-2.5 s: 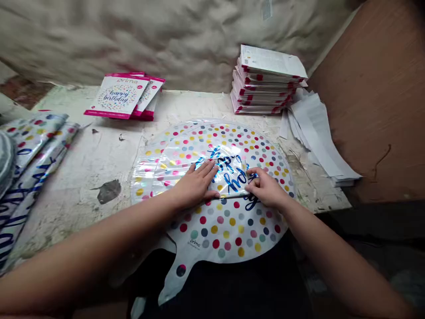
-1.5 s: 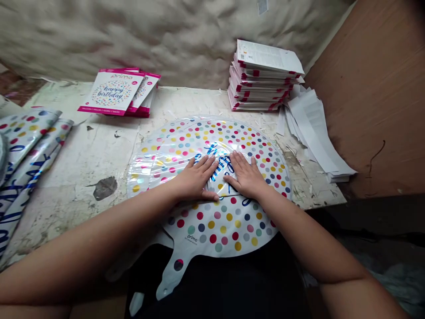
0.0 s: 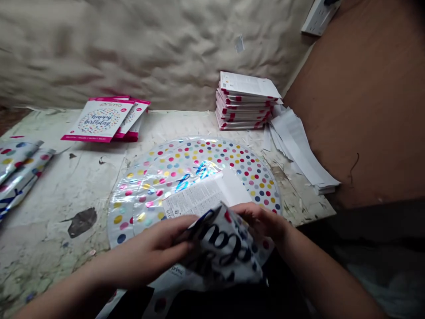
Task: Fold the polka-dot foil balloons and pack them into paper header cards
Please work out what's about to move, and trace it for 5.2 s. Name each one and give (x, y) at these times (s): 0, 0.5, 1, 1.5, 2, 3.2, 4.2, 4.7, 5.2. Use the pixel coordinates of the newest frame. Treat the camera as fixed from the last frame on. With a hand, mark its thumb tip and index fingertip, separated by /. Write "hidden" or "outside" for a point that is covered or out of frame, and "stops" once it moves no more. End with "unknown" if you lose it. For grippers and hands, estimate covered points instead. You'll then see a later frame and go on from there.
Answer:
polka-dot foil birthday balloon: (224, 245) (257, 178) (253, 184) (243, 155) (211, 169) (187, 169) hidden hidden hidden
pink and white paper card sleeve: (206, 197) (203, 216) (208, 210) (198, 189) (207, 186) (184, 169) (201, 224) (208, 240) (212, 245)
left hand: (199, 244)/(214, 233) (232, 191)/(232, 190) (239, 200)/(236, 196) (233, 185)/(235, 177) (196, 197)/(181, 163) (186, 185)/(146, 139) (191, 206)/(198, 190) (195, 210)/(194, 228) (198, 216)/(195, 235)
right hand: (231, 230)/(222, 231) (264, 179)/(263, 178) (259, 184)/(255, 183) (243, 189)/(239, 181) (218, 195)/(222, 168) unknown

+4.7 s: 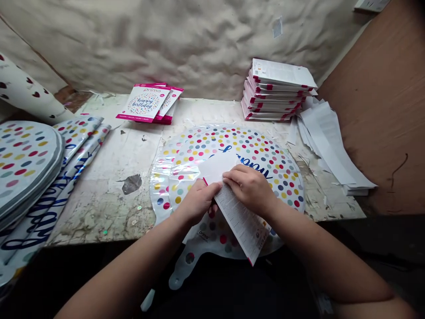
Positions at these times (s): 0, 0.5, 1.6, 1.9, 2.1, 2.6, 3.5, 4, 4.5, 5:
pink and white paper card sleeve: (235, 207) (238, 212) (232, 185) (234, 176) (232, 178) (226, 176) (224, 171) (220, 169) (256, 141) (137, 80)
left hand: (223, 183)/(221, 198) (225, 188)/(223, 204) (219, 230)/(224, 212) (221, 197)/(227, 191) (212, 188)/(217, 182) (213, 191)/(215, 199) (221, 193)/(226, 195) (217, 189)/(216, 182) (196, 180)/(176, 140) (131, 120)/(136, 103)
right hand: (228, 179)/(222, 182) (231, 182)/(227, 187) (236, 230)/(234, 209) (241, 206)/(237, 197) (242, 210)/(230, 193) (236, 208)/(226, 197) (232, 196)/(229, 201) (252, 210)/(254, 211) (285, 142)/(274, 129) (259, 136)/(252, 133)

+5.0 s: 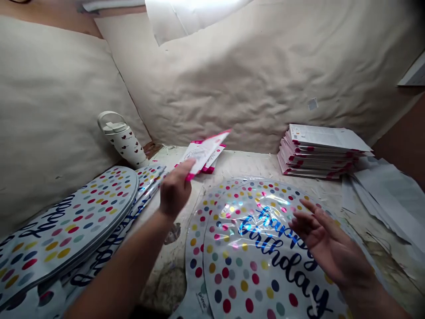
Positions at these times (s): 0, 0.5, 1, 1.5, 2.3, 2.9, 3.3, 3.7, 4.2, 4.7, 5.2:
pink and white paper card sleeve: (206, 152) (203, 151) (180, 178) stops
polka-dot foil birthday balloon: (272, 244) (272, 244) (289, 257) (292, 268) (294, 263) (287, 260) (287, 253) (286, 252) (288, 250) (285, 242) (280, 239)
left hand: (194, 178)/(199, 165) (201, 162)/(206, 157) unknown

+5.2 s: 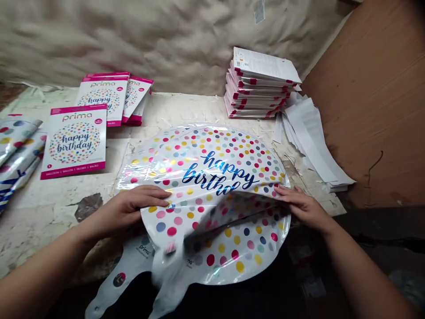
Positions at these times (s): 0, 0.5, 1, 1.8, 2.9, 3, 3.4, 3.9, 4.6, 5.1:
polka-dot foil birthday balloon: (216, 180) (215, 162) (212, 165) (214, 164) (185, 161) (184, 167) (184, 166) (196, 137) (221, 211) (221, 205)
left hand: (155, 209)/(167, 207) (179, 176)/(178, 158) (207, 207)/(208, 185) (231, 209)/(222, 181) unknown
right hand: (288, 204)/(276, 199) (268, 156)/(275, 165) (249, 161)/(246, 156) (286, 189)/(287, 176) (159, 182)/(157, 181) (167, 184)/(159, 177) (176, 198)/(168, 189) (215, 151)/(204, 143) (245, 227)/(233, 226) (251, 224)/(239, 223)

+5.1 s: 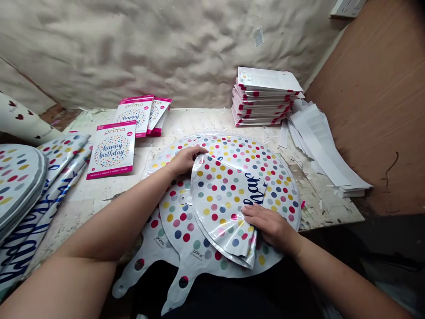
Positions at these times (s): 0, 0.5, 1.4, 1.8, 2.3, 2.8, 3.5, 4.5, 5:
polka-dot foil birthday balloon: (227, 204) (225, 206) (224, 192) (222, 191) (223, 191) (225, 201) (225, 188) (221, 185) (188, 188)
left hand: (207, 164)/(208, 155) (206, 158)/(207, 156) (202, 183)/(203, 168) (237, 232)/(237, 204) (231, 231)/(234, 204) (213, 219)/(224, 201) (213, 196)/(208, 206) (215, 186)/(210, 190) (182, 184)/(188, 176)
right hand: (256, 223)/(243, 221) (255, 220)/(244, 220) (257, 192)/(265, 198) (262, 191)/(263, 189) (252, 202)/(253, 179) (253, 230)/(254, 210) (237, 191)/(236, 197) (219, 188)/(224, 169) (265, 88)/(260, 81)

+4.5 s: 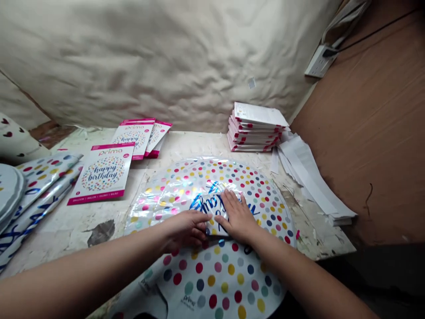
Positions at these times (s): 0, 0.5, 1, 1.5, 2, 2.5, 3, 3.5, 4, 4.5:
polka-dot foil birthday balloon: (219, 213) (187, 218) (225, 289) (267, 204) (263, 216) (256, 184) (226, 185) hidden hidden hidden
pink and white paper card sleeve: (260, 114) (259, 114) (242, 164) (216, 242) (217, 231) (216, 213) (227, 196) (236, 252) (228, 260) (229, 256)
left hand: (214, 215)/(208, 219) (182, 214)/(186, 204) (206, 284)/(216, 278) (239, 219)/(241, 219) (248, 229)/(244, 225) (239, 212)/(244, 202) (212, 209)/(195, 167) (210, 218)/(208, 225) (208, 233)/(205, 252) (211, 232)/(207, 253)
right hand: (216, 216)/(221, 194) (259, 122)/(255, 115) unknown

